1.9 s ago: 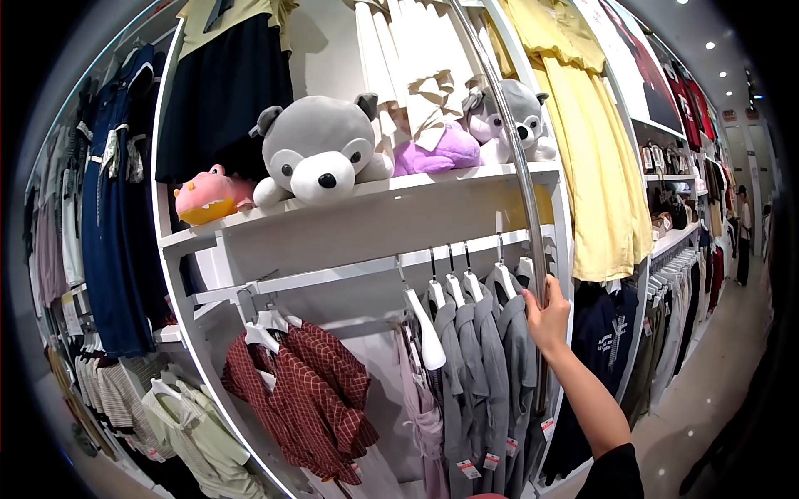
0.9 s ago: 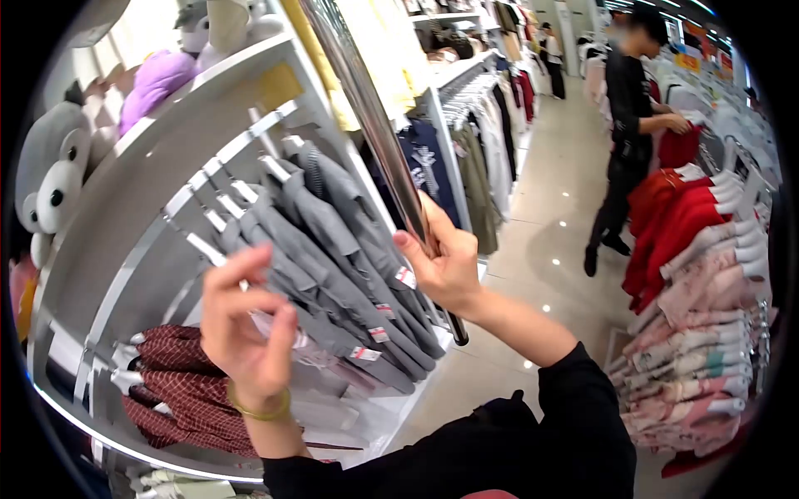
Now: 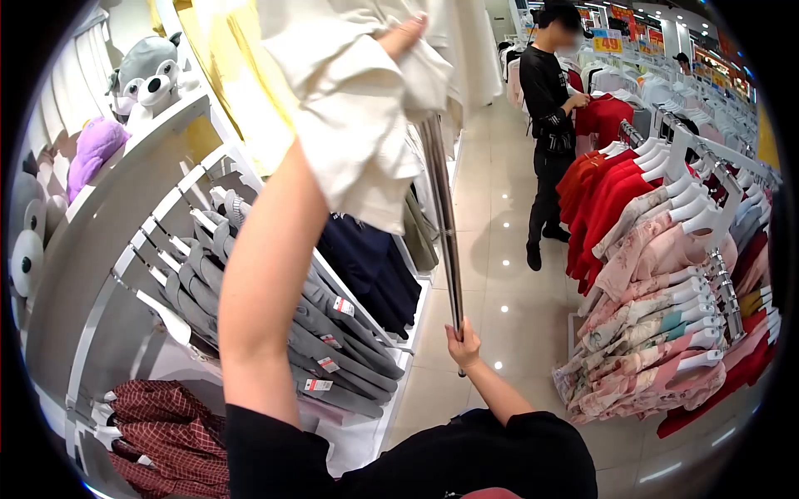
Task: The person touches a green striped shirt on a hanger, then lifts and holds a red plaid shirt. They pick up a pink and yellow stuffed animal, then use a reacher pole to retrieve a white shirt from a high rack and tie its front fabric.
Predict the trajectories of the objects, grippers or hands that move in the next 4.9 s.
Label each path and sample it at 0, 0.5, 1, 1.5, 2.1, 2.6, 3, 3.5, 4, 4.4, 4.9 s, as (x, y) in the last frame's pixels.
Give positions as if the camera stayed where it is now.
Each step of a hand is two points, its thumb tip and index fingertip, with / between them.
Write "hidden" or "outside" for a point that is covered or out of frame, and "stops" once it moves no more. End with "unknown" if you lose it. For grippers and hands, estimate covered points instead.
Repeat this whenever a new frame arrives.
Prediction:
metal reacher pole: (437, 175) (472, 119) (330, 185) (315, 252) (326, 254) (329, 250) (310, 272) (323, 285) (357, 292) (379, 301) (394, 291)
white tie-front shirt outfit on hanger: (368, 81) (467, 73) (336, 159) (211, 243) (212, 241) (254, 246) (245, 293) (226, 336) (276, 321) (310, 302) (286, 308)
left hand: (422, 24)/(411, 40) (495, 228)/(495, 228) (434, 346)/(436, 337) (337, 438)/(343, 429) (155, 213)/(141, 220) (175, 201)/(184, 191) (245, 299)/(236, 266) (128, 206)/(152, 208) (216, 226)/(222, 227) (228, 214)/(237, 212) (223, 234)/(231, 225)
right hand: (447, 327)/(461, 315) (480, 299)/(490, 302) (443, 336)/(452, 340) (403, 348)/(421, 358) (409, 354)/(429, 364) (409, 352)/(427, 363) (395, 350)/(414, 356) (415, 354)/(433, 362) (424, 352)/(440, 359) (445, 358)/(460, 365) (447, 364)/(467, 371)

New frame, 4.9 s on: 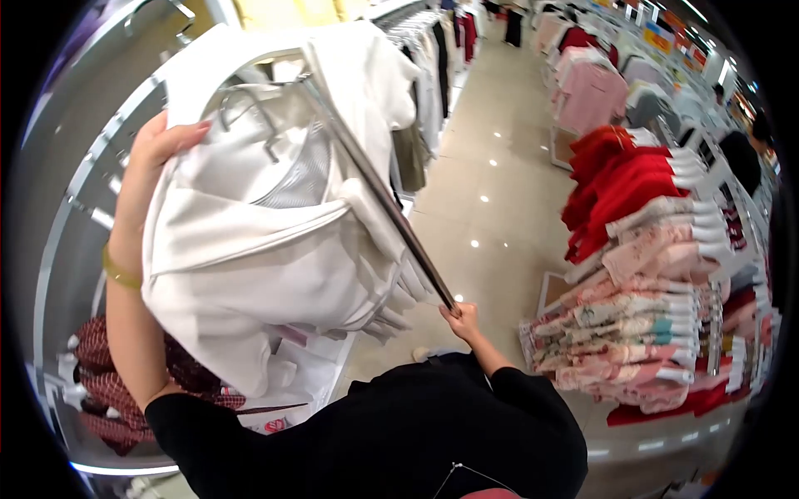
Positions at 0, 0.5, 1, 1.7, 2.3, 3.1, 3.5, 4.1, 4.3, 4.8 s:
metal reacher pole: (393, 215) (386, 209) (363, 227) (385, 207) (415, 186) (483, 131) (447, 103) (403, 70) (399, 68) (394, 64)
white tie-front shirt outfit on hanger: (281, 243) (254, 269) (242, 290) (256, 278) (278, 234) (312, 194) (317, 136) (312, 102) (316, 98) (335, 113)
left hand: (195, 128)/(210, 115) (172, 150)/(183, 131) (154, 182)/(175, 172) (156, 137)/(182, 125) (217, 131)/(256, 123) (187, 225)/(169, 207) (223, 188)/(214, 164) (258, 132)/(226, 117) (284, 111)/(247, 108) (327, 120)/(274, 123)
right hand: (440, 308)/(459, 319) (434, 311)/(456, 322) (425, 315)/(440, 324) (444, 303)/(461, 314) (446, 295)/(463, 309) (472, 174)/(481, 188) (442, 124)/(450, 135) (404, 86)/(413, 92) (402, 83)/(410, 87) (398, 82)/(408, 82)

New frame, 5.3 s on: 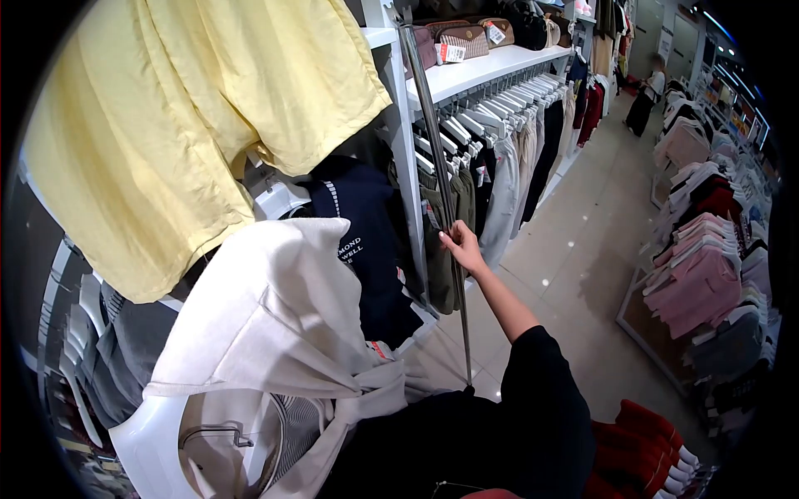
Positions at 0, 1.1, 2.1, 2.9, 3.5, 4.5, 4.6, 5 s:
metal reacher pole: (446, 200) (425, 166) (429, 155) outside stops
white tie-front shirt outfit on hanger: (281, 362) (273, 358) (275, 351) (282, 383) (241, 482) outside outside outside
left hand: (208, 497)/(163, 468) (202, 489)/(191, 480) (197, 481)/(151, 441) (176, 459)/(151, 393) (142, 426)/(103, 380) outside/(267, 487) outside/(248, 483) outside
right hand: (440, 234)/(456, 238) (416, 197)/(430, 201) (420, 211)/(436, 195) (395, 343)/(427, 260) (147, 434)/(147, 421) outside outside outside/(118, 496)

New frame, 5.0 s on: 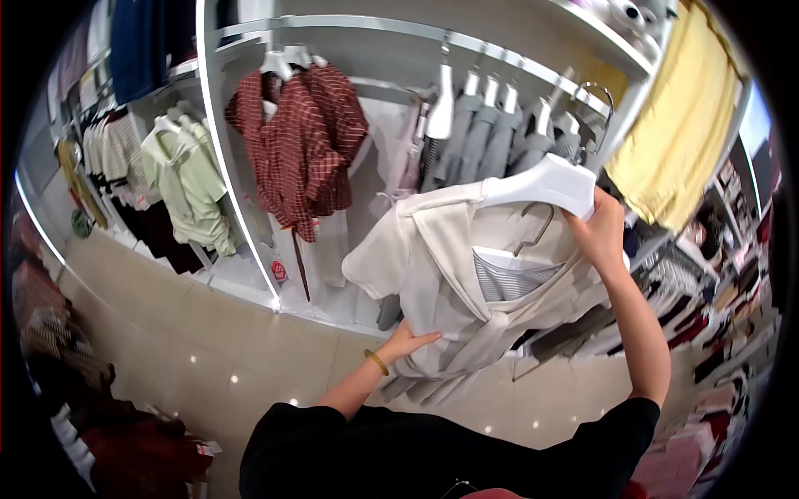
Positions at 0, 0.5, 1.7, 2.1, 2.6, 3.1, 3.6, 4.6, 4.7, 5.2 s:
white tie-front shirt outfit on hanger: (468, 299) (302, 238) (275, 164) (261, 163) (263, 157) (253, 149) (233, 147) (240, 153) stops
left hand: (440, 335)/(438, 320) (305, 313)/(306, 305) (244, 215)/(252, 222) (235, 203)/(236, 218) (243, 157)/(239, 151) (228, 138)/(235, 141) (212, 137)/(224, 133) (207, 133)/(222, 131) (207, 125)/(223, 123) (218, 123)/(232, 127)
right hand: (566, 207)/(574, 188) (332, 114)/(349, 102) (280, 87)/(297, 76) (317, 112)/(318, 88) (277, 166)/(287, 161) (265, 161)/(263, 161) (257, 149)/(254, 147) (245, 194)/(249, 193) (245, 194)/(249, 193) (249, 201)/(255, 198)

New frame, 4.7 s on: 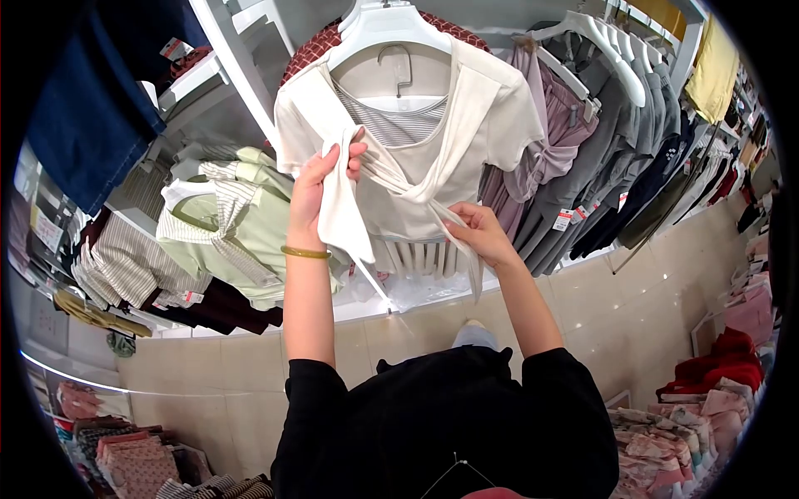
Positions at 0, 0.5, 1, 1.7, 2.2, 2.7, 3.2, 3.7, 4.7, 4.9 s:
white tie-front shirt outfit on hanger: (412, 168) (415, 164) (409, 166) (413, 168) (411, 164) (409, 164) (413, 155) (419, 154) stops
left hand: (328, 146)/(354, 132) (358, 134)/(384, 132) (349, 144)/(368, 161) (397, 118)/(403, 120) (416, 198)/(404, 203) (445, 207)/(450, 199) (419, 196)/(423, 191) (397, 137)/(427, 123) (380, 124)/(405, 119) (381, 128)/(403, 128)
right hand: (443, 225)/(439, 219) (448, 231)/(451, 223) (443, 232)/(446, 230) (447, 246)/(453, 243) (450, 248)/(453, 245) (445, 247)/(443, 243) (485, 223)/(469, 212) (460, 261)/(451, 259) (455, 167)/(460, 144) (409, 148)/(400, 126)

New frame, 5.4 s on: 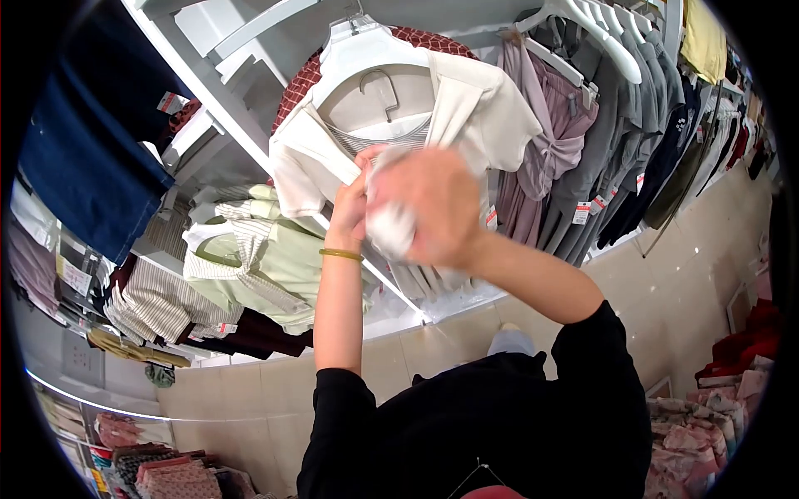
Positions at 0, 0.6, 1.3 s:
white tie-front shirt outfit on hanger: (406, 150) (405, 171) (406, 168)
left hand: (367, 164)/(382, 153) (404, 194)/(409, 189) (377, 187)/(384, 164)
right hand: (384, 207)/(391, 203) (439, 201)/(444, 179) (428, 176)/(418, 166)

